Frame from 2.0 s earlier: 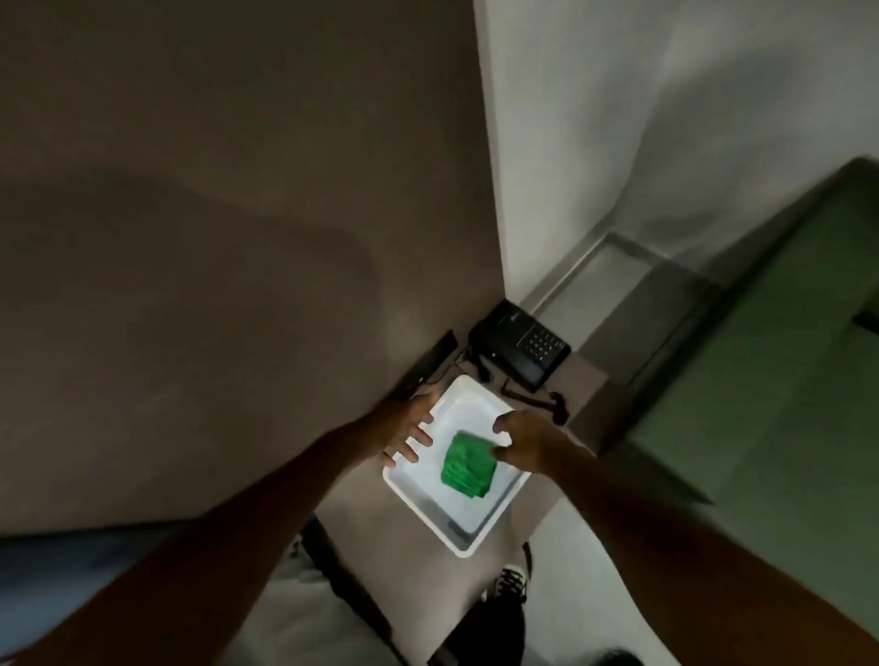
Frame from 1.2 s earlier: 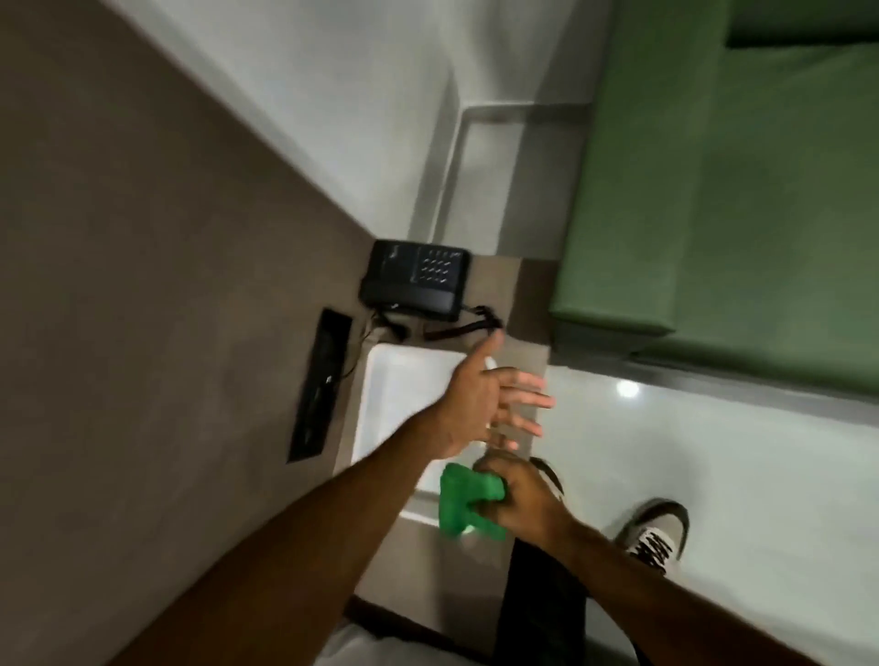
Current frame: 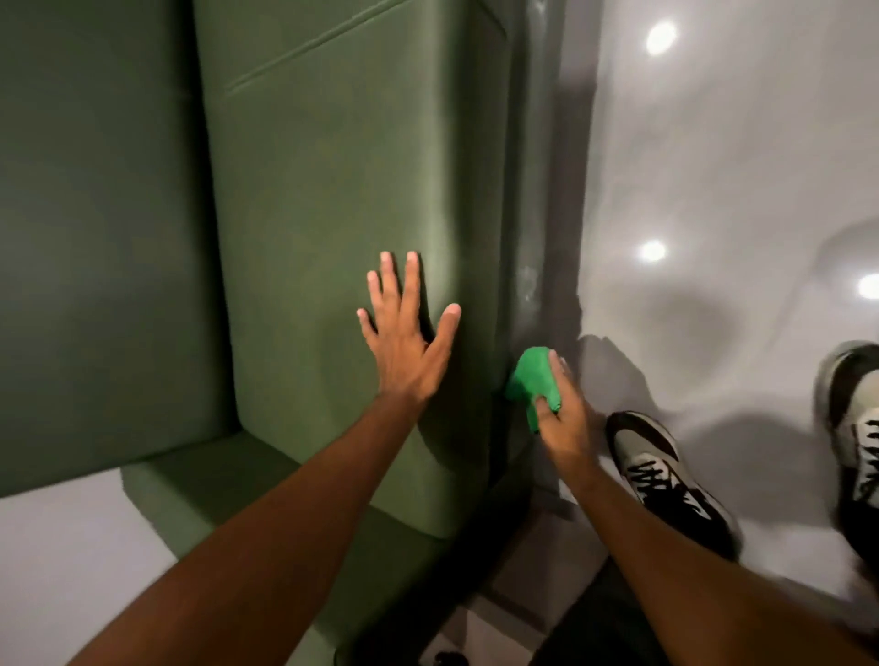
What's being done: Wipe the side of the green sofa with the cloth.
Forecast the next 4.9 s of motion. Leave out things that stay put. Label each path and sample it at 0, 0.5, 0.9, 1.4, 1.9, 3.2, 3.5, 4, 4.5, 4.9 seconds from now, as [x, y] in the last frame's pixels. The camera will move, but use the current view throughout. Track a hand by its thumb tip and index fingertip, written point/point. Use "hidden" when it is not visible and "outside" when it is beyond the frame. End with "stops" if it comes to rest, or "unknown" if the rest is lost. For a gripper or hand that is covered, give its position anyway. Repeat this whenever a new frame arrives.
green cloth: [534, 383] [518, 372] [511, 365] [519, 327] [520, 317] [531, 252] [525, 256] [520, 242] [525, 233] [530, 234]
left hand: [453, 305]/[409, 256] [465, 308]/[412, 259] [480, 279]/[410, 195] [482, 276]/[411, 197] [486, 258]/[414, 159] [483, 244]/[435, 137] [485, 244]/[439, 135] [483, 242]/[438, 131] [488, 237]/[444, 126] [481, 185]/[443, 76]
right hand: [536, 400]/[551, 356] [499, 391]/[525, 351] [504, 378]/[526, 347] [513, 342]/[518, 315] [512, 326]/[531, 302] [526, 251]/[539, 239] [519, 262]/[533, 247] [512, 251]/[528, 225] [519, 236]/[536, 215] [524, 235]/[538, 218]

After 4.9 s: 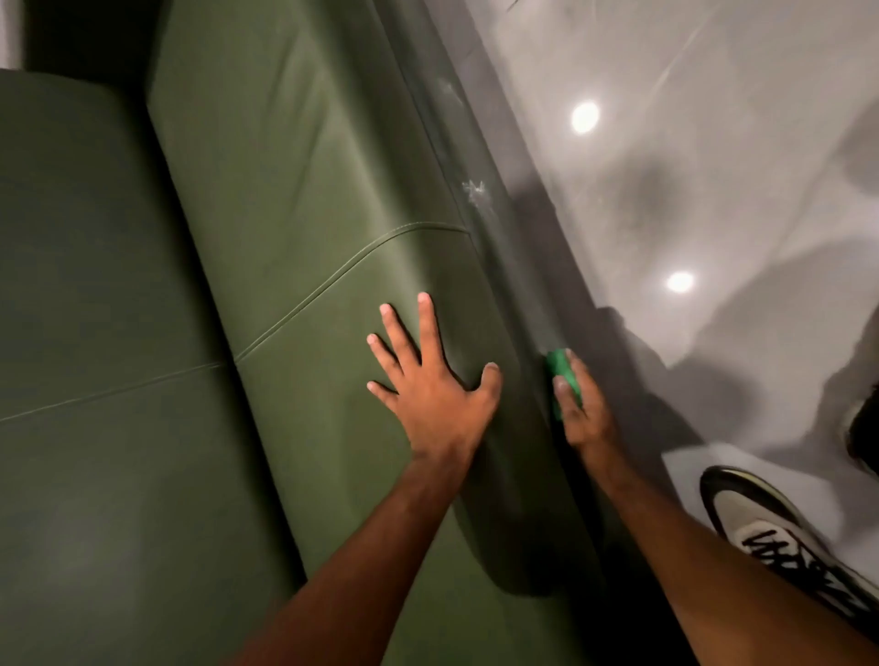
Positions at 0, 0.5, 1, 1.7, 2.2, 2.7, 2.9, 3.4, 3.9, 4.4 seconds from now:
green cloth: [562, 376] [545, 332] [519, 300] [497, 240] [492, 232] [498, 231] [484, 219] [473, 193] [468, 180] [463, 154]
left hand: [496, 369]/[424, 298] [469, 299]/[410, 219] [440, 229]/[379, 147] [442, 222]/[372, 141] [440, 208]/[374, 151] [439, 209]/[373, 149] [440, 215]/[375, 152] [433, 200]/[354, 154] [404, 161]/[323, 107] [367, 58]/outside
right hand: [556, 378]/[562, 353] [540, 330]/[545, 308] [516, 301]/[519, 279] [489, 239]/[499, 222] [487, 238]/[496, 218] [495, 239]/[503, 213] [486, 231]/[485, 202] [471, 198]/[475, 175] [468, 186]/[475, 162] [457, 154]/[467, 138]

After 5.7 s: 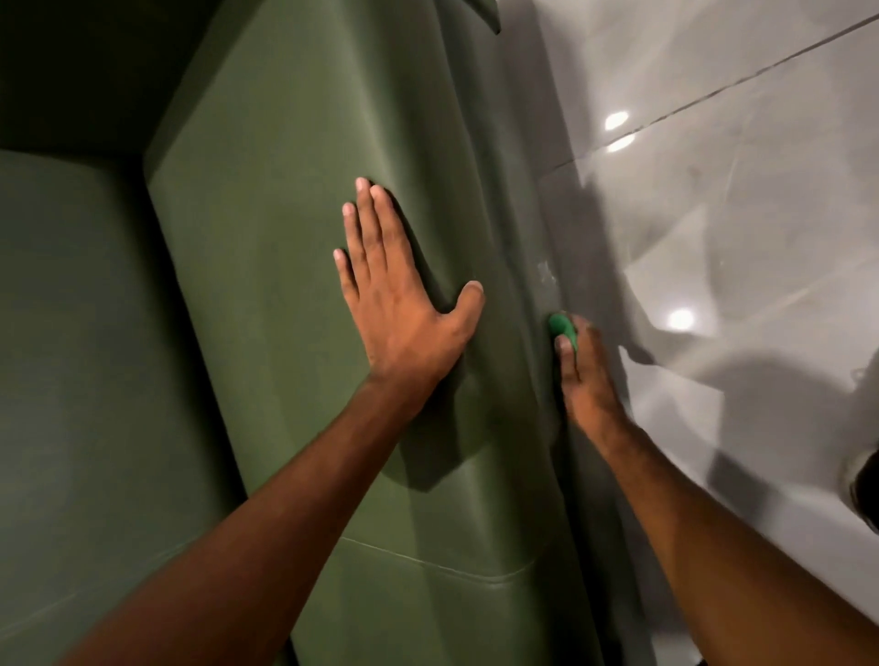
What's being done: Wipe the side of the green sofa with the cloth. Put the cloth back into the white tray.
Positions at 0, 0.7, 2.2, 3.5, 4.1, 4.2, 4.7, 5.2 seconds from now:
green cloth: [562, 328] [554, 270] [520, 148] [503, 102] [498, 59] [512, 121] [575, 392] hidden
left hand: [471, 282]/[374, 193] [474, 278]/[378, 198] [423, 118]/[333, 4] [405, 37]/outside [412, 40]/outside [411, 50]/outside [363, 418]/[306, 367] unknown
right hand: [560, 338]/[560, 322] [549, 275]/[555, 263] [514, 151]/[522, 138] [496, 105]/[507, 103] [492, 53]/[492, 59] [505, 120]/[507, 117] [548, 295]/[506, 296] unknown

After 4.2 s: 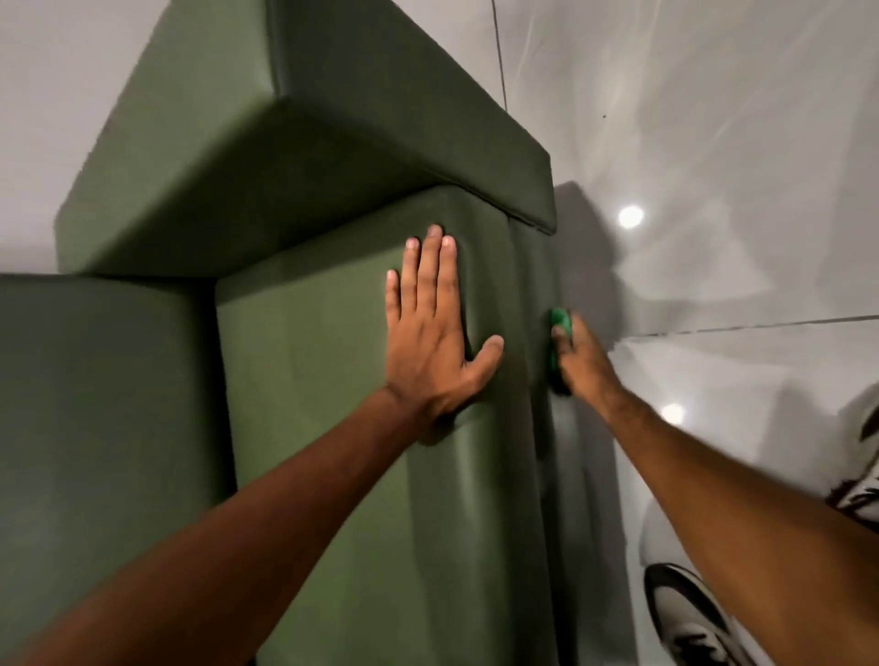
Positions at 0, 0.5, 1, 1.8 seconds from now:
green cloth: [559, 325] outside hidden outside
left hand: [499, 337]/[445, 246] outside/[379, 629] unknown
right hand: [554, 328]/[554, 316] outside unknown

